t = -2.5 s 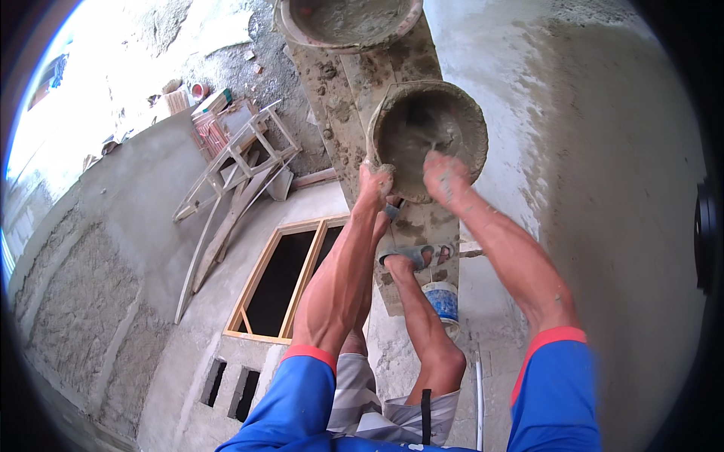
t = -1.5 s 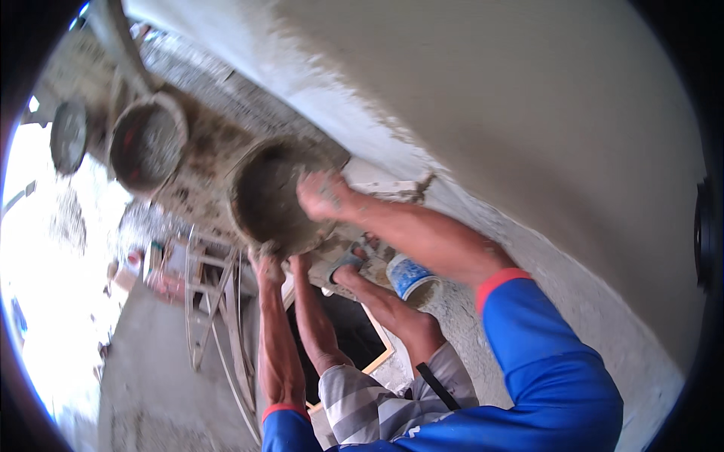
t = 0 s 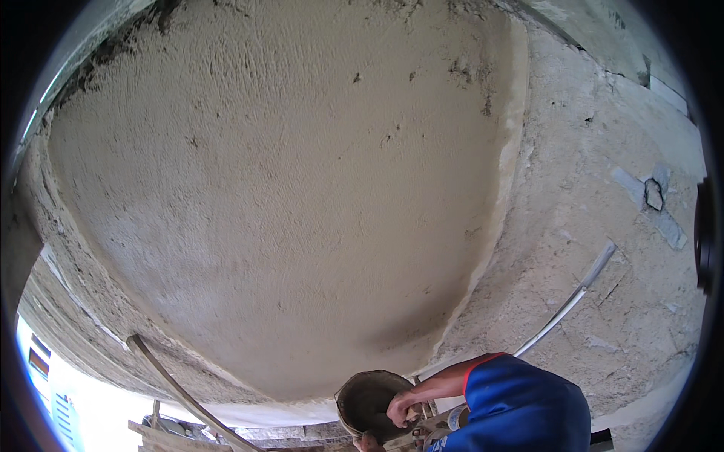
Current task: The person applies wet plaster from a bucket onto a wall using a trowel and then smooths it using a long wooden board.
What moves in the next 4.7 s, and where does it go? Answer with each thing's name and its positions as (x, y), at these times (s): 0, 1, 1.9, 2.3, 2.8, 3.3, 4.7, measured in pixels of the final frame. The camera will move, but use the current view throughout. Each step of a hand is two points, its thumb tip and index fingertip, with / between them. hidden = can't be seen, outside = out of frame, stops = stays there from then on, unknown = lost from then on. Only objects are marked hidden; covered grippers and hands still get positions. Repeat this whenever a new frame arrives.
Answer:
plaster-coated bucket with wire handle: (377, 407) (401, 387) (417, 384) (419, 386) (415, 388) (405, 388) (386, 390)
metal trowel with wooden handle: (385, 409) (410, 379) (411, 396) (419, 362) (425, 402) (410, 402) (388, 399)
left hand: (374, 447)/(368, 435) (394, 430)/(392, 420) (409, 417)/(404, 408) (409, 412)/(403, 407) (410, 411)/(404, 407) (401, 418)/(393, 411) (386, 427)/(384, 422)
right hand: (414, 422)/(408, 419) (438, 384)/(439, 383) (431, 396)/(431, 395) (440, 363)/(443, 361) (447, 397)/(446, 390) (430, 399)/(429, 396) (407, 395)/(405, 395)

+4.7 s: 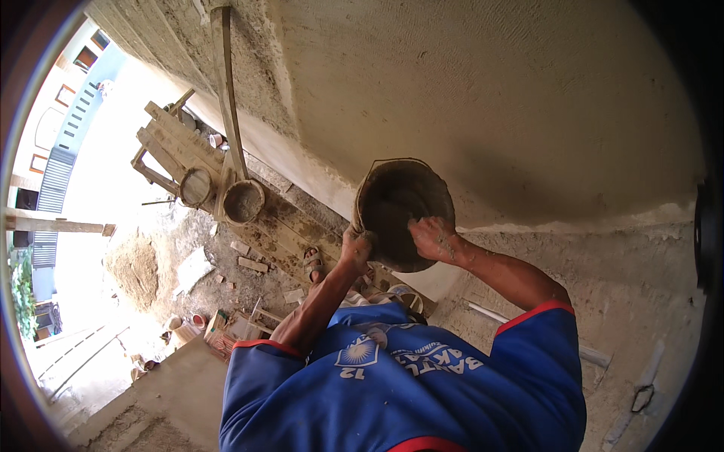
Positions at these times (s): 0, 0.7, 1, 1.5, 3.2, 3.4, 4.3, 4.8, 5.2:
plaster-coated bucket with wire handle: (404, 214) (408, 223) (406, 225) (413, 230) (371, 265) (372, 267) (371, 270) (377, 266) (376, 266)
metal trowel with wooden handle: (404, 221) (419, 232) (426, 219) (411, 243) (385, 259) (385, 263) (376, 269) (390, 267) (369, 272)
left hand: (369, 242)/(373, 236) (379, 238)/(381, 227) (369, 256)/(376, 247) (379, 264)/(382, 237) (345, 268)/(352, 262) (347, 265)/(353, 262) (352, 265)/(354, 260) (362, 259)/(364, 254) (361, 259)/(365, 252)
right hand: (420, 235)/(419, 233) (434, 246)/(437, 246) (450, 236)/(449, 231) (426, 261)/(428, 260) (386, 273)/(385, 271) (383, 274)/(383, 274) (374, 280)/(373, 281) (387, 278)/(386, 278) (373, 282)/(373, 283)

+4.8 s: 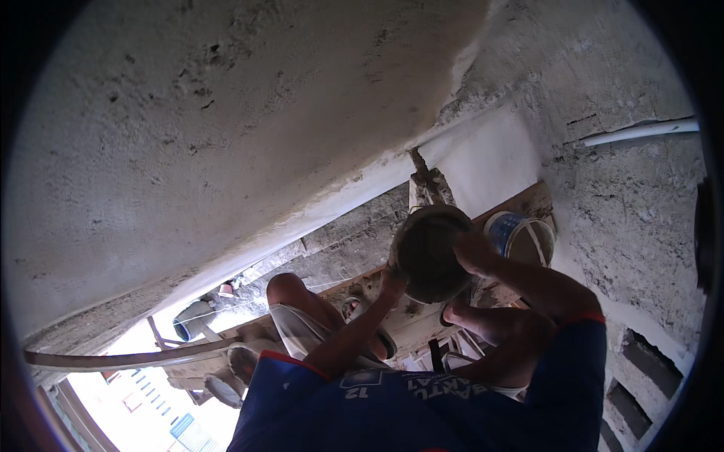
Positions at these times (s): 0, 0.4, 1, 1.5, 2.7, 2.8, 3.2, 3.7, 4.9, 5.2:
plaster-coated bucket with wire handle: (433, 253) (434, 253) (435, 253) (436, 253) (434, 253) (429, 250) (434, 250) (436, 246) (424, 241) (431, 249)
metal trowel with wooden handle: (448, 237) (435, 272) (437, 265) (446, 234) (436, 241) (433, 240) (429, 262) (427, 260) (422, 262) (437, 237)
left hand: (408, 272)/(403, 260) (408, 272)/(400, 256) (409, 269)/(400, 253) (410, 266)/(403, 252) (409, 268)/(405, 254) (407, 267)/(403, 253) (410, 265)/(408, 251) (409, 264)/(410, 259) (395, 262)/(398, 254) (402, 264)/(407, 257)
right hand: (463, 256)/(462, 254) (454, 278)/(456, 276) (452, 279)/(453, 276) (461, 259)/(464, 257) (450, 254)/(455, 250) (451, 257)/(452, 253) (443, 274)/(448, 268) (441, 283)/(443, 277) (436, 279)/(440, 279) (455, 253)/(454, 249)

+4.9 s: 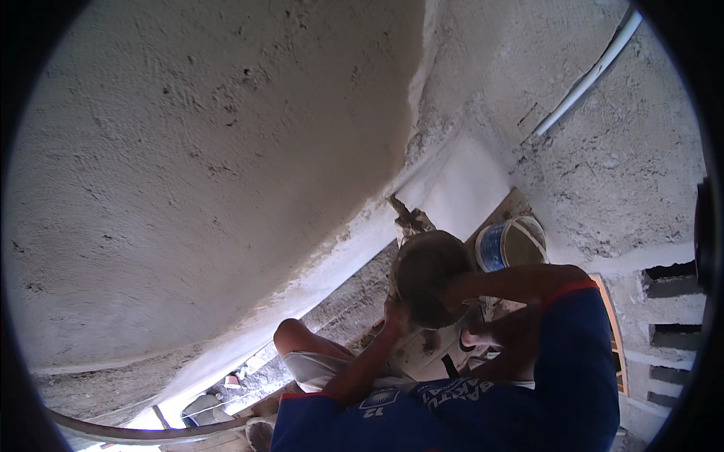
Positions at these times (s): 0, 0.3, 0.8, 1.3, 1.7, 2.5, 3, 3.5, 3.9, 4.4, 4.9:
plaster-coated bucket with wire handle: (432, 278) (442, 281) (442, 280) (437, 268) (428, 255) (439, 229) (442, 214) (423, 275) (487, 239) (482, 218) (426, 265)
metal trowel with wooden handle: (436, 294) (446, 262) (450, 280) (458, 251) (441, 272) (458, 251) (488, 202) outside (552, 107) (511, 236) (517, 233)
left hand: (409, 304)/(410, 296) (417, 301)/(419, 295) (418, 300)/(416, 294) (411, 294)/(412, 287) (399, 277)/(405, 269) (416, 274)/(403, 257) (420, 278)/(406, 260) (396, 338)/(397, 324) (472, 317)/(438, 283) (465, 311)/(433, 275) (417, 334)/(394, 314)
right hand: (453, 307)/(457, 306) (466, 272)/(464, 270) (467, 291)/(464, 287) (474, 271)/(476, 266) (471, 285)/(463, 277) (495, 257)/(496, 242) (545, 197)/(531, 171) outside (612, 96)/(587, 81) (572, 221)/(548, 198) (594, 184)/(559, 155)

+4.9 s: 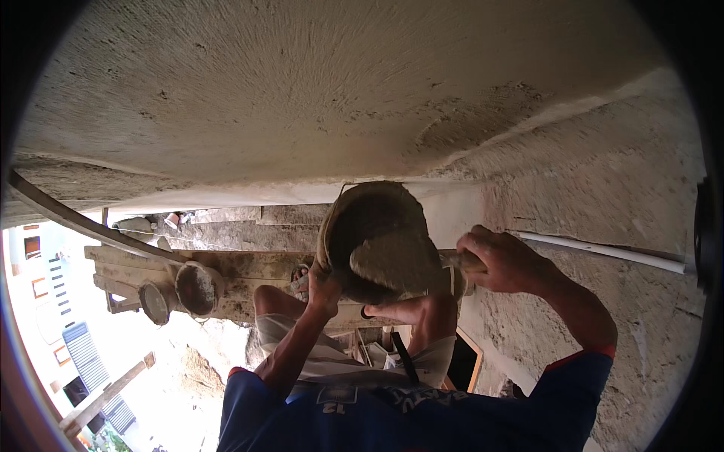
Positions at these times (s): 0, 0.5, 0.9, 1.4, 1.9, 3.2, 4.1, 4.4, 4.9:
plaster-coated bucket with wire handle: (374, 242) (363, 256) (383, 254) (351, 249) (331, 266) (268, 256) (201, 304) (212, 289) (284, 276)
metal trowel with wooden handle: (416, 263) (498, 194) (423, 248) (380, 250) (375, 218) (283, 268) (191, 250) (269, 277) (354, 349)
left hand: (345, 271)/(341, 254) (336, 282)/(334, 264) (351, 287)/(350, 268) (323, 288)/(314, 263) (306, 312)/(302, 293) (258, 338)/(255, 321) (205, 365)/(200, 348) (208, 372)/(201, 352) (233, 381)/(238, 350)
right hand: (468, 277)/(465, 252) (556, 220)/(555, 189) (454, 260)/(443, 245) (426, 267)/(419, 245) (446, 212)/(442, 178) (364, 287)/(332, 243) (240, 231)/(210, 211) (310, 295)/(290, 269) (509, 389)/(474, 324)

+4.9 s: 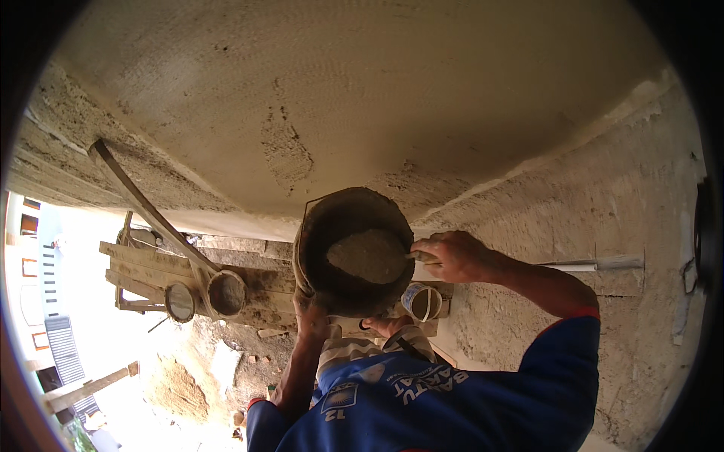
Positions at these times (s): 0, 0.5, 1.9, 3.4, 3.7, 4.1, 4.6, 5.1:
plaster-coated bucket with wire handle: (355, 251) (394, 265) (447, 251) (498, 244) (480, 248) (490, 255) (492, 243) (479, 232)
metal trowel with wooden handle: (388, 258) (531, 149) (513, 273) (520, 253) (578, 293) (643, 185) (509, 251) (511, 244)
left hand: (321, 301)/(325, 286) (358, 299)/(362, 287) (417, 269)/(414, 254) (457, 253)/(461, 248) (440, 257)/(437, 243) (455, 275)/(454, 254) (455, 262)/(456, 244) (434, 262)/(436, 250)
right hand: (431, 270)/(417, 251) (566, 183)/(563, 160) (558, 279)/(556, 259) (548, 274)/(549, 253) (613, 279)/(611, 254) (665, 218)/(666, 192) (528, 268)/(525, 258) (545, 252)/(541, 234)

